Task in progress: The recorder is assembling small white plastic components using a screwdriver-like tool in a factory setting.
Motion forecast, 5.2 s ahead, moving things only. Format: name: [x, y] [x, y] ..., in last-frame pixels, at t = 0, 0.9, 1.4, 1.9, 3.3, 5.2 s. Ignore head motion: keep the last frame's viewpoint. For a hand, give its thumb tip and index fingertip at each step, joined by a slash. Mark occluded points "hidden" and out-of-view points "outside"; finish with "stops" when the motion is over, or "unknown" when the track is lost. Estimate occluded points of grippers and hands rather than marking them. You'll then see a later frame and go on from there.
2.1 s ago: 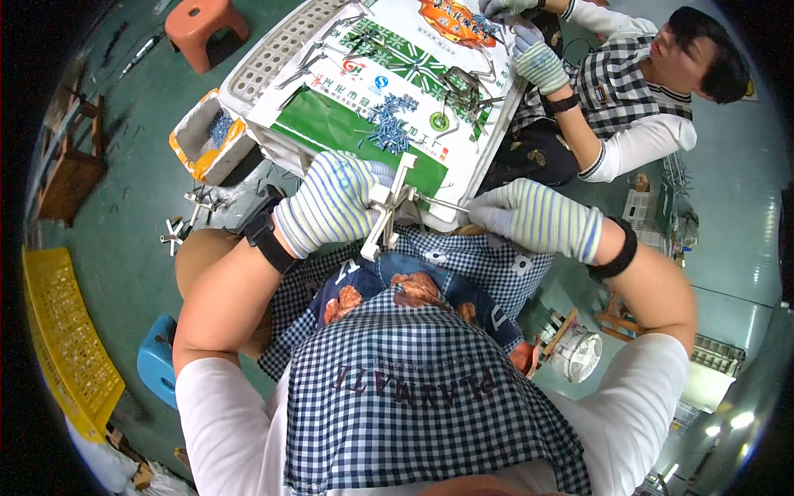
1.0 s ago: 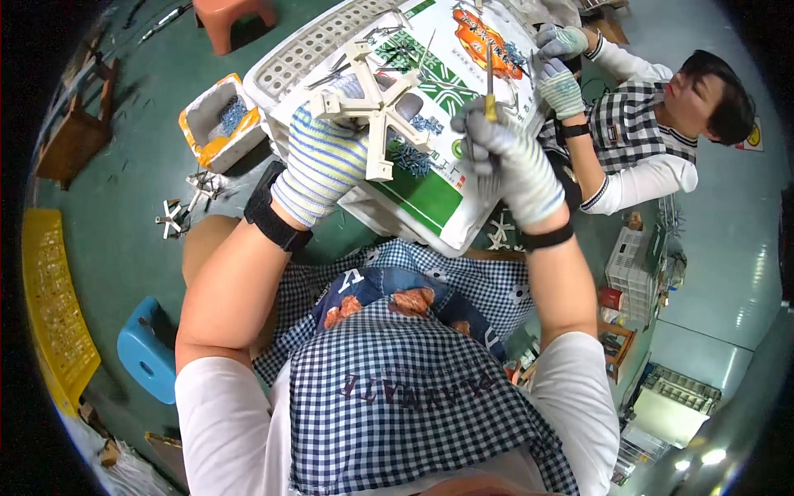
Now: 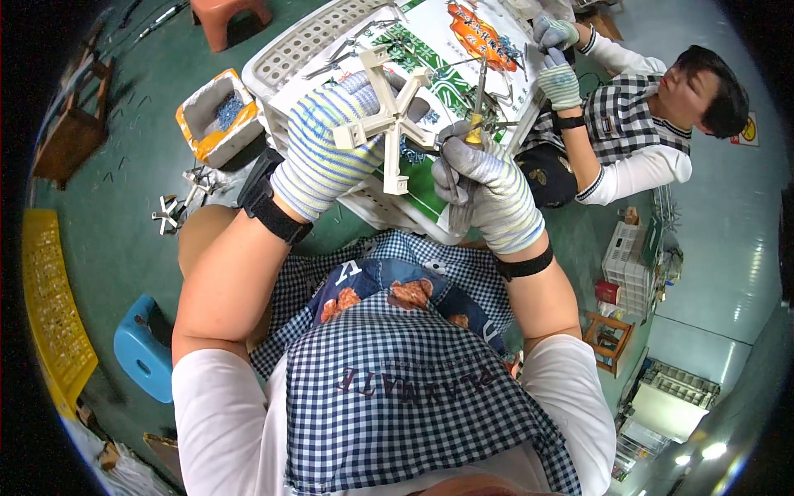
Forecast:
white five-armed plastic component: [393, 118] [406, 155] [400, 153] [392, 149] [405, 161] [404, 181]
yellow-handled screwdriver: [475, 134] [475, 131] [478, 129] [530, 167] [504, 175] [491, 188]
bent metal strip: [447, 167] [431, 120] [430, 115] [426, 113] [431, 134] [426, 160]
left hand: [388, 124]/[395, 100] [429, 212]/[428, 151] [437, 182]/[436, 143] [430, 183]/[432, 138] [425, 186]/[422, 148] [415, 206]/[417, 168]
right hand: [451, 144]/[444, 141] [459, 139]/[453, 138] [463, 140]/[449, 142] [528, 185]/[528, 150] [525, 191]/[511, 164] [509, 196]/[492, 182]

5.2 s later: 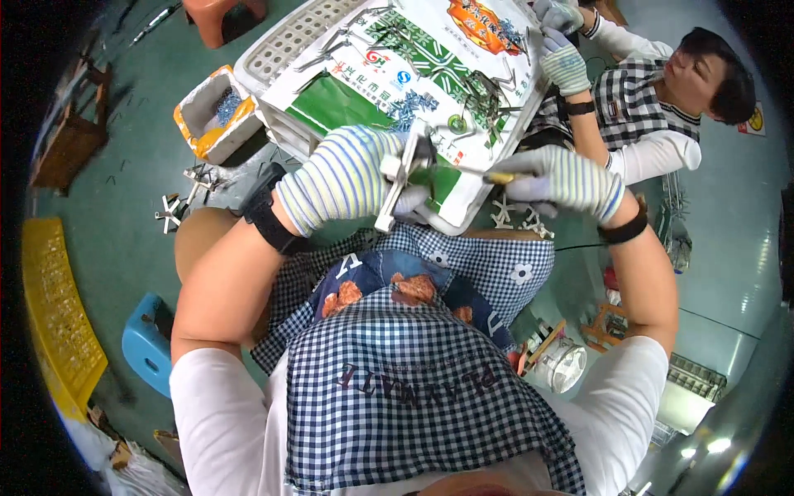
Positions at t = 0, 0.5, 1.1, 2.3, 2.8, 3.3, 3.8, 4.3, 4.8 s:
white five-armed plastic component: [402, 171] [336, 63] [364, 69] [380, 89] [383, 84] [387, 92] [386, 102] [400, 131] [405, 153]
yellow-handled screwdriver: [494, 176] [433, 62] [494, 75] [459, 142] [467, 136] [536, 128] [529, 137] [516, 154] [514, 186]
bent metal strip: [424, 149] [307, 7] [326, 6] [337, 4] [360, 4] [358, 1] [363, 10] [405, 50] [441, 113]
bent metal strip: hidden hidden [457, 51] [451, 82] [442, 93] [467, 124] [459, 143] [453, 169] [449, 182]
left hand: [413, 197]/[415, 157] [388, 71]/[369, 39] [410, 83]/[396, 48] [424, 114]/[403, 45] [406, 108]/[404, 53] [425, 121]/[415, 46] [417, 132]/[411, 61] [418, 145]/[421, 116] [426, 174]/[417, 138]
right hand: [513, 184]/[495, 169] [427, 80]/[435, 64] [454, 87]/[459, 77] [448, 127]/[454, 108] [466, 141]/[461, 104] [550, 151]/[555, 119] [555, 159]/[550, 128] [570, 176]/[544, 145] [529, 211]/[526, 177]

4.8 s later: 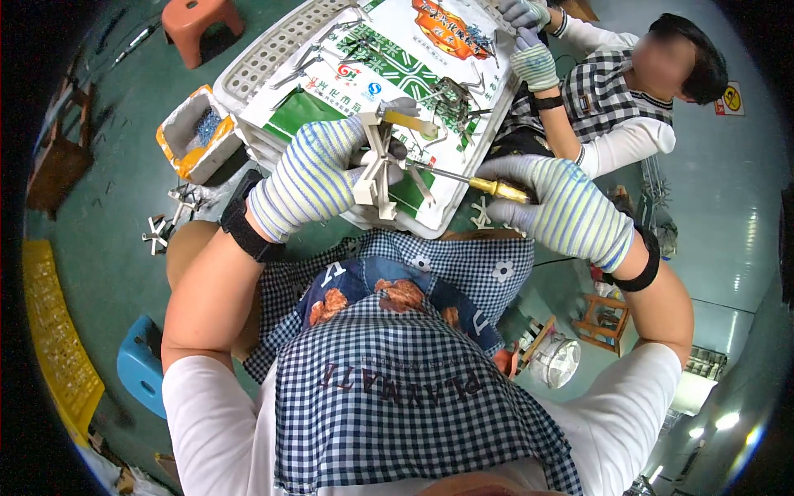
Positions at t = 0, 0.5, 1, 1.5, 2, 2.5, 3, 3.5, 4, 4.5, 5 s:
white five-armed plastic component: [378, 161] [379, 167] [378, 167] [374, 172] [298, 70] [304, 57] [252, 50] [233, 44] [242, 44] [249, 44] [278, 22]
yellow-handled screwdriver: [484, 185] [479, 181] [482, 181] [468, 201] [476, 114] [429, 62] [471, 59] [421, 33] [387, 35] [383, 36] [399, 27]
bent metal strip: [409, 122] [413, 133] [410, 124] [404, 136] [363, 54] [373, 32] [314, 3] outside outside outside [346, 0]
bent metal strip: [422, 186] [422, 188] [423, 187] [413, 192] [290, 36] [285, 24] outside outside [230, 2] outside hidden
left hand: [399, 180]/[389, 147] [396, 182]/[395, 138] [395, 185]/[392, 151] [389, 188]/[386, 152] [324, 90]/[319, 61] [324, 81]/[308, 61] [283, 59]/[273, 61] [258, 58]/[263, 43] [273, 52]/[242, 28] [282, 51]/[255, 26] [293, 49]/[267, 6]
right hand: [501, 207]/[495, 175] [508, 196]/[491, 171] [510, 202]/[498, 175] [484, 206]/[467, 197] [468, 137]/[471, 119] [410, 77]/[416, 71] [448, 64]/[445, 64] [404, 45]/[408, 38] [382, 46]/[388, 34] [381, 46]/[385, 33] [356, 43]/[343, 32]

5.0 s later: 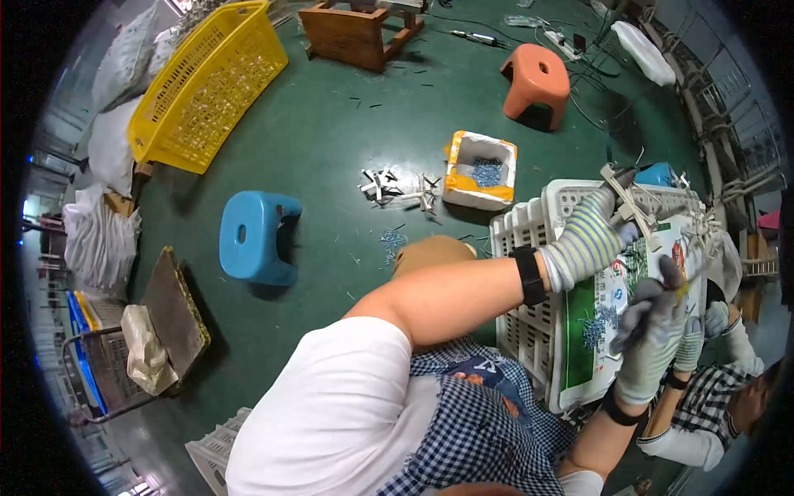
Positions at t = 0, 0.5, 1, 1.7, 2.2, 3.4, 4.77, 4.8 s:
white five-armed plastic component: [630, 205] [619, 198] [650, 254] [653, 254] [651, 256] stops
yellow-handled screwdriver: [680, 293] [593, 313] [633, 348] [659, 322] [650, 316] stops
bent metal strip: [666, 235] [674, 259] [680, 282] [675, 270] stops
left hand: [623, 232]/[633, 184] [619, 229]/[623, 210] [645, 288]/[659, 237] [658, 283]/[664, 237] [653, 278]/[658, 253] [655, 285]/[660, 236] [644, 281]/[653, 254] [644, 282]/[652, 253]
right hand: [664, 286]/[655, 259] [583, 325]/[595, 287] [661, 335]/[650, 306] [663, 323]/[662, 298] [657, 318]/[651, 285] [652, 319]/[646, 313] [647, 318]/[642, 300] [649, 319]/[644, 303]

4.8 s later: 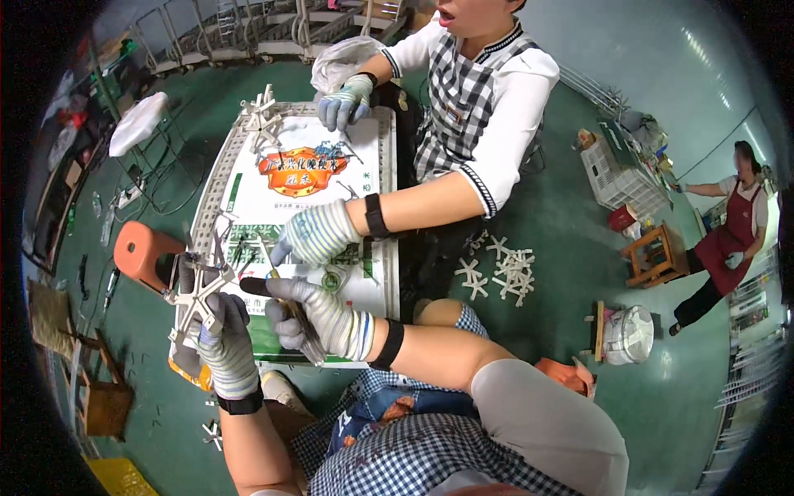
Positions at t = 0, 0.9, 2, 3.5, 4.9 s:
white five-armed plastic component: [197, 299] [195, 303] [176, 308] [174, 319] [201, 294]
yellow-handled screwdriver: [277, 280] [285, 295] [293, 289] [275, 308] [281, 234]
left hand: [214, 313]/[206, 275] [212, 307]/[187, 267] [184, 321]/[181, 302] [188, 339]/[182, 306] [218, 290]/[199, 262]
right hand: [269, 286]/[251, 292] [276, 298]/[260, 300] [284, 308]/[275, 307] [267, 324]/[263, 314] [274, 246]/[287, 235]

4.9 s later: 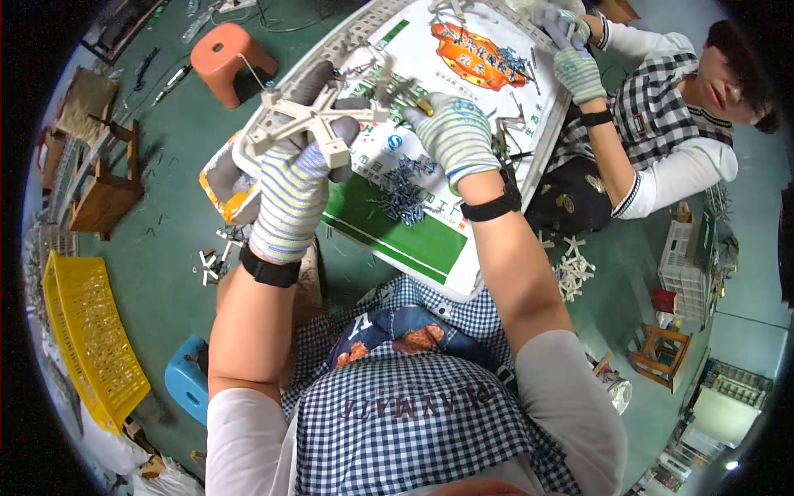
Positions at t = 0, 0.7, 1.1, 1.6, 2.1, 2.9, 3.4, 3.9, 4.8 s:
white five-armed plastic component: [314, 115] [334, 116] [338, 116] [334, 114] [350, 130] [367, 151] [368, 156] [383, 142] [336, 130]
yellow-handled screwdriver: [423, 105] [465, 101] [461, 117] [454, 123] [470, 143] [459, 161] [448, 170] [458, 162] [464, 163]
bent metal strip: [383, 82] [398, 83] [407, 85] [394, 78] [426, 102] [368, 117] [356, 142] [369, 115] [312, 107]
bent metal strip: [252, 71] hidden hidden hidden [276, 100] [352, 105] [363, 123] [369, 102] [313, 59]
bent metal strip: hidden [445, 92] [442, 113] [434, 116] [446, 172] [448, 199] [421, 142] [431, 140] [392, 109]
left hand: [351, 122]/[328, 79] [352, 140]/[344, 102] [373, 124]/[348, 82] [366, 122]/[344, 78] [381, 138]/[356, 93] [389, 164]/[377, 115] [392, 165]/[381, 123] [396, 174]/[388, 114] [373, 147]/[344, 103]
right hand: [411, 113]/[427, 110] [433, 108]/[427, 107] [442, 117]/[428, 112] [431, 119]/[417, 121] [458, 143]/[430, 139] [442, 164]/[423, 168] [429, 175]/[415, 183] [434, 167]/[424, 173] [471, 180]/[471, 130]

